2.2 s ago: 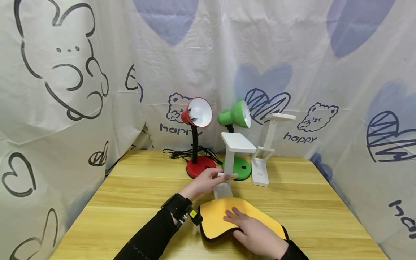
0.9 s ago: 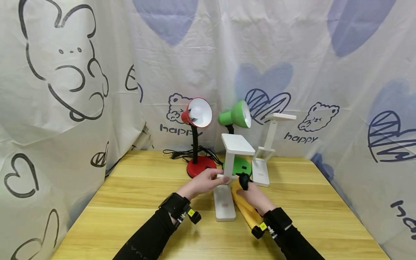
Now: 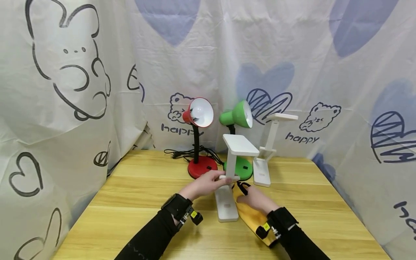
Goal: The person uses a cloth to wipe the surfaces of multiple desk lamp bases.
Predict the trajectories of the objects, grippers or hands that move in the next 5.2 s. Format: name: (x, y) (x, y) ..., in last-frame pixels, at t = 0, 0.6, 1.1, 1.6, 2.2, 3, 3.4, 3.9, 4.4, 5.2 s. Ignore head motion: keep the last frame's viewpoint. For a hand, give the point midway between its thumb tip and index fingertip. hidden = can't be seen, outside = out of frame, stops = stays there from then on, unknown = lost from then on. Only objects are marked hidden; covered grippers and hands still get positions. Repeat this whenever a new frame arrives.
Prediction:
yellow cloth with black trim: (253, 216) (256, 228) (249, 217) (249, 217) (259, 238) (248, 218) (251, 223) (259, 236) (255, 231) (248, 208)
right hand: (235, 193) (238, 207) (231, 188) (232, 188) (243, 224) (232, 188) (234, 191) (241, 220) (239, 206) (235, 173)

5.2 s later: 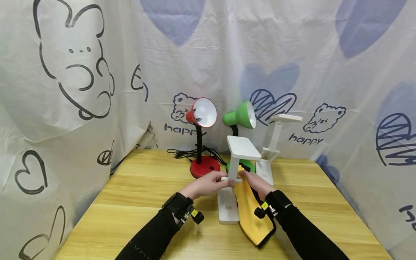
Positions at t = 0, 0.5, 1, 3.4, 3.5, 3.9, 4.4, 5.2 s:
yellow cloth with black trim: (251, 209) (251, 205) (252, 202) (251, 199) (252, 200) (257, 205) (260, 214) (245, 224)

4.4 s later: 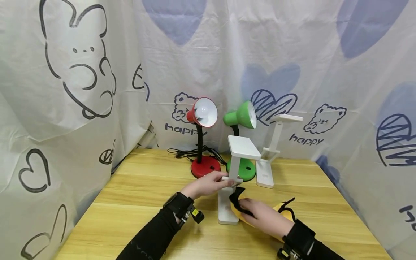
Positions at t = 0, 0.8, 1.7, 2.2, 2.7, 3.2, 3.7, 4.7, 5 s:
yellow cloth with black trim: (260, 214) (245, 223) (252, 225) (248, 223) (236, 222) (254, 224) (240, 223) (252, 203) (252, 204)
right hand: (237, 213) (225, 224) (231, 224) (228, 224) (216, 223) (236, 223) (220, 224) (212, 200) (215, 208)

